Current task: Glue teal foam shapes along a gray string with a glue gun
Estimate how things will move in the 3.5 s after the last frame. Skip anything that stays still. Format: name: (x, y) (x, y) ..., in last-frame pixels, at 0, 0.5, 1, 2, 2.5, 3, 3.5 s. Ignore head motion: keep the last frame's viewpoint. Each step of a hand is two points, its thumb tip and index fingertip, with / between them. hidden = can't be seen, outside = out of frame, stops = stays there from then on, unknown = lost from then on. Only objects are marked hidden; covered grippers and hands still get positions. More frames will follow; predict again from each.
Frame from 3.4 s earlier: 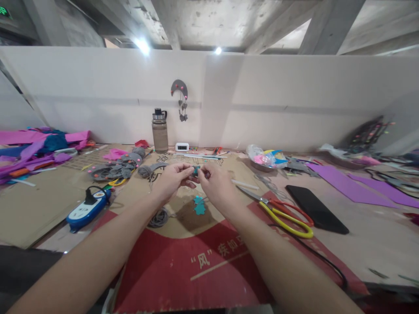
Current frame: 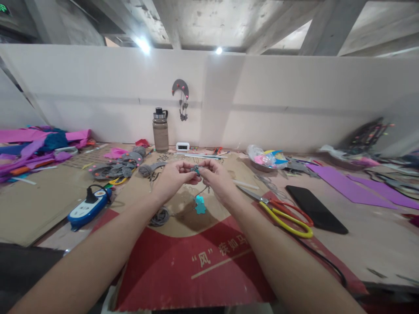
teal foam star: (196, 169) (195, 167) (195, 169) (198, 168) (196, 171) (188, 163) (173, 148)
left hand: (201, 173)/(198, 168) (197, 170)/(195, 165) (197, 170)/(198, 167) (198, 170)/(199, 168) (198, 169)/(196, 169) (187, 162)/(186, 162) (171, 149)/(171, 148)
right hand: (199, 168)/(199, 167) (198, 168)/(200, 164) (200, 168)/(201, 169) (203, 168)/(201, 167) (202, 169)/(200, 168) (194, 177)/(194, 185) (226, 169)/(227, 175)

